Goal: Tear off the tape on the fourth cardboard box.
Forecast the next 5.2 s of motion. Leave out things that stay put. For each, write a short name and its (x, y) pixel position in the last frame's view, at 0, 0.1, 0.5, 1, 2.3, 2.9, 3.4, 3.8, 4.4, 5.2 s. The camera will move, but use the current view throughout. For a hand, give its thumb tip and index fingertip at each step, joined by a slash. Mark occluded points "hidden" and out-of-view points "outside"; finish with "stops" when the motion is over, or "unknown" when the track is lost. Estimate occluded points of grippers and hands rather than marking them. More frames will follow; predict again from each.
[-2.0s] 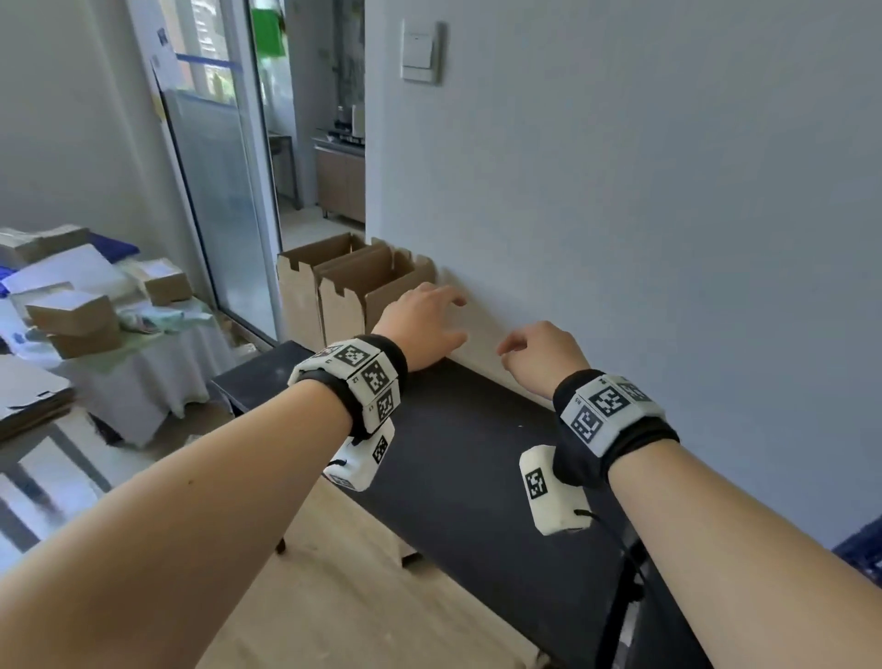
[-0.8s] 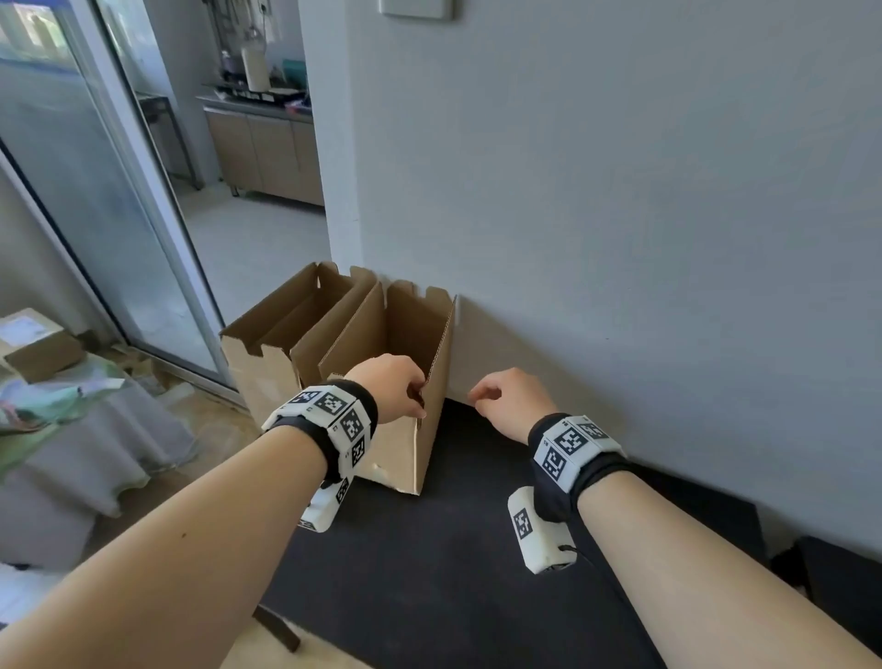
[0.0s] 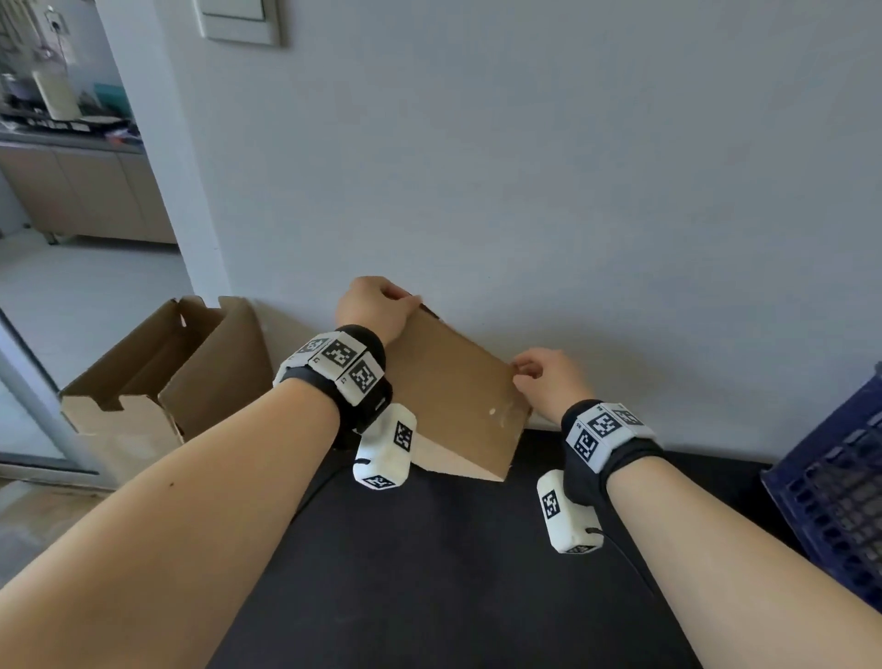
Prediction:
brown cardboard box: (448, 397) (453, 397) (431, 440) (420, 442) (431, 447) (431, 448) (430, 449) (431, 447) (433, 446) (425, 441)
strip of clear packing tape: hidden hidden hidden hidden (482, 393) (485, 393) (483, 396) (493, 393) (482, 390) (494, 376)
left hand: (416, 292)/(411, 299) (409, 293)/(403, 299) (364, 350)/(369, 350) (410, 331)/(409, 321) (458, 370)/(451, 358) (457, 371)/(449, 359) (457, 371)/(449, 358) (459, 370)/(449, 358) (459, 369)/(451, 356) (454, 355)/(455, 345)
right hand: (520, 375)/(508, 364) (528, 366)/(526, 349) (477, 388)/(490, 378) (467, 382)/(478, 378) (488, 363)/(482, 362) (483, 384)/(469, 392) (475, 398)/(479, 384) (493, 395)/(495, 377) (466, 385)/(482, 389) (491, 381)/(499, 378)

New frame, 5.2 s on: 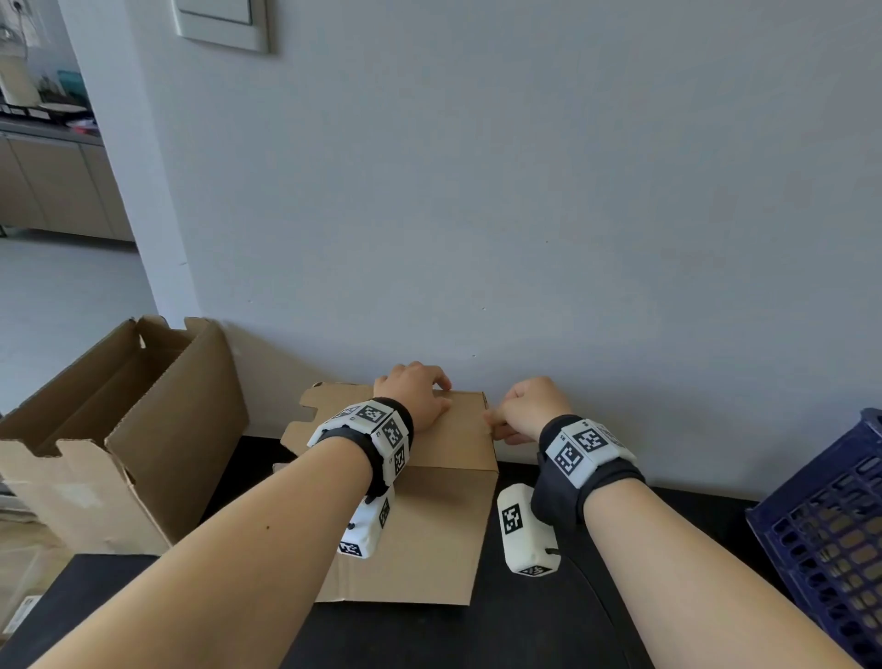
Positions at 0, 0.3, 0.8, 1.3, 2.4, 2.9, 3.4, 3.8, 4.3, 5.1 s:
brown cardboard box: (413, 490) (411, 481) (440, 485) (431, 488) (395, 472) (404, 471) (418, 480) (419, 482) (427, 488) (442, 484)
strip of clear packing tape: (489, 419) (482, 405) (477, 370) (459, 385) (361, 413) (413, 409) (447, 412) (438, 429) (430, 422) (516, 420)
left hand: (446, 394)/(447, 382) (444, 379)/(442, 364) (497, 403)/(486, 353) (446, 394)/(447, 367) (382, 456)/(362, 384) (382, 456)/(369, 384) (384, 470)/(385, 387) (418, 461)/(406, 388) (449, 471)/(429, 396) (449, 474)/(438, 389)
right hand: (487, 425)/(495, 423) (494, 387)/(499, 385) (497, 341)/(503, 348) (468, 372)/(477, 384) (372, 426)/(366, 409) (439, 398)/(440, 397) (471, 384)/(463, 370) (443, 423)/(437, 404) (427, 433)/(443, 434) (562, 399)/(563, 390)

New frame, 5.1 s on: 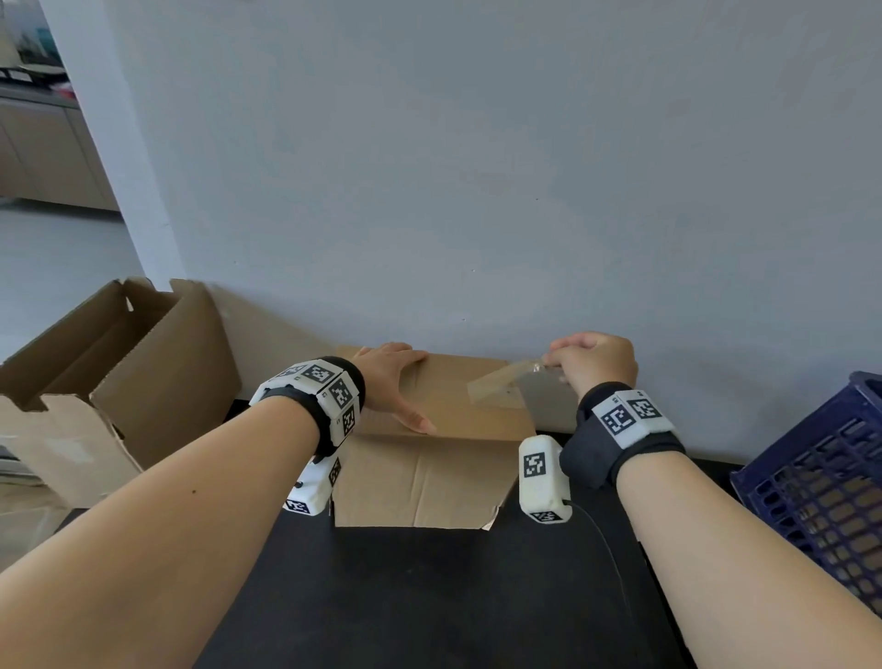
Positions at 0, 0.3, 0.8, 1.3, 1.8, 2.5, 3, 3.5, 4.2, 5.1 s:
brown cardboard box: (427, 441) (428, 440) (420, 442) (436, 437) (435, 442) (437, 439) (438, 440) (439, 445) (448, 447) (451, 422)
strip of clear packing tape: (502, 379) (488, 373) (443, 371) (496, 381) (484, 380) (516, 382) (547, 380) (554, 402) (604, 387) (183, 478)
left hand: (433, 431)/(425, 350) (433, 430)/(428, 349) (435, 429)/(433, 350) (443, 428)/(455, 360) (489, 437)/(468, 354) (487, 434)/(469, 350) (481, 435)/(472, 352) (530, 441)/(513, 359) (551, 394)/(528, 351) (181, 461)/(172, 467)
right hand: (548, 359)/(549, 349) (522, 350)/(511, 339) (439, 380)/(451, 369) (515, 371)/(506, 358) (478, 390)/(483, 363) (527, 377)/(523, 377) (570, 375)/(562, 356) (569, 396)/(572, 396) (611, 378)/(618, 375) (210, 465)/(179, 461)

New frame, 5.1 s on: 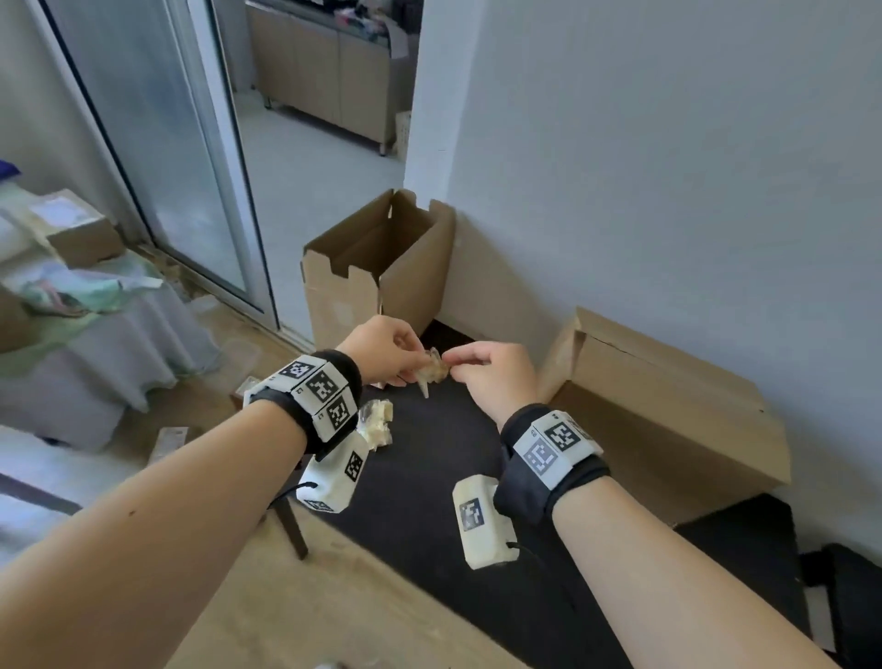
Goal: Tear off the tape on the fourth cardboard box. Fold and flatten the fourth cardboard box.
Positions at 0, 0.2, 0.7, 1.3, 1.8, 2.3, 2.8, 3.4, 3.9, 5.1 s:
brown cardboard box: (661, 414) (661, 414) (661, 414) (661, 414) (661, 414) (661, 414) (626, 430) (619, 445) (637, 448) (650, 439)
strip of clear packing tape: (431, 370) (387, 391) (372, 417) hidden hidden hidden hidden hidden hidden hidden
left hand: (431, 355)/(424, 358) (381, 382)/(378, 383) (372, 413)/(372, 413) (367, 394)/(369, 393) (479, 335)/(481, 338) (613, 316)/(581, 295) (619, 323)/(580, 299) (636, 334)/(581, 303) (653, 347)/(588, 326) (642, 370)/(654, 292)
right hand: (455, 368)/(436, 355) (418, 390)/(395, 378) (400, 429)/(368, 424) (422, 381)/(408, 375) (538, 333)/(514, 325) (798, 393)/(771, 366) (783, 438)/(763, 402) (755, 440)/(741, 422) (805, 393)/(817, 442) (730, 455)/(822, 414)

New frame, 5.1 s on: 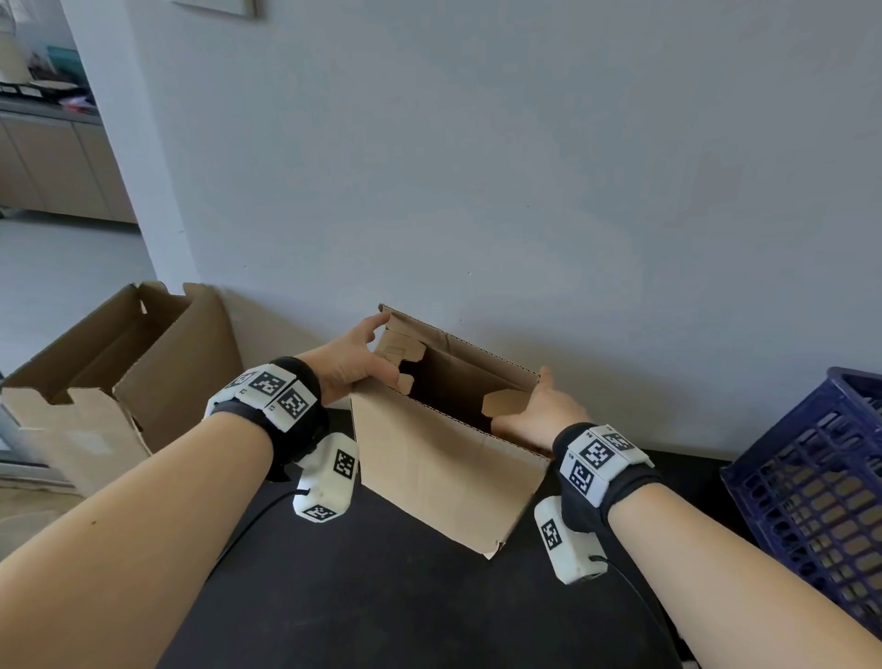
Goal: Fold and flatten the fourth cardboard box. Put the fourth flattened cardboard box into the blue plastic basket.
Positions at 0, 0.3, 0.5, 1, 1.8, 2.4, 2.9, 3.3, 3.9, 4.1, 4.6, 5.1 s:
brown cardboard box: (448, 435) (445, 413) (442, 398) (461, 392) (465, 468) (425, 493) (425, 500) (427, 501) (427, 503) (429, 503) (436, 514) (483, 492)
left hand: (398, 383)/(395, 312) (385, 374)/(365, 335) (397, 366)/(372, 362) (386, 365)/(357, 341) (472, 419)/(467, 376) (434, 526)/(436, 480) (415, 540)/(431, 486) (414, 538)/(425, 479) (387, 523)/(352, 459) (387, 522)/(350, 456) (366, 486)/(321, 469) (377, 439)/(366, 443)
right hand: (493, 424)/(545, 363) (537, 408)/(535, 399) (537, 379)/(526, 380) (550, 368)/(537, 381) (523, 447)/(495, 417) (479, 537)/(455, 495) (478, 530)/(453, 503) (480, 535)/(453, 504) (482, 538)/(488, 473) (482, 537)/(489, 472) (514, 515)/(524, 472) (604, 509)/(631, 470)

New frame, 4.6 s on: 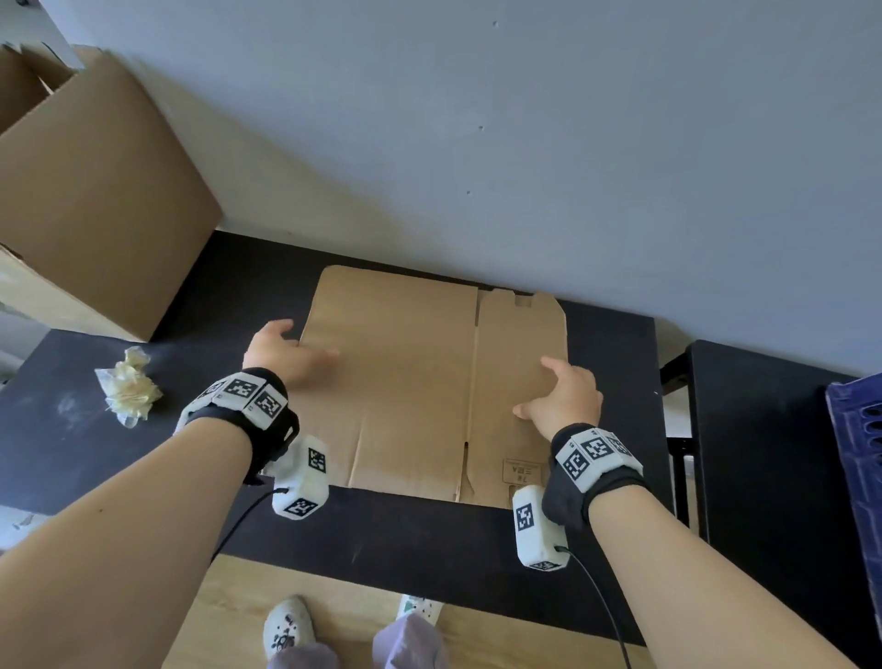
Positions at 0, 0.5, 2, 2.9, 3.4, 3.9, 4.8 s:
brown cardboard box: (430, 386) (473, 424) hidden outside outside outside outside
left hand: (338, 350)/(294, 323) (325, 299)/(321, 302) unknown
right hand: (519, 405)/(544, 357) (636, 430)/(697, 384) unknown

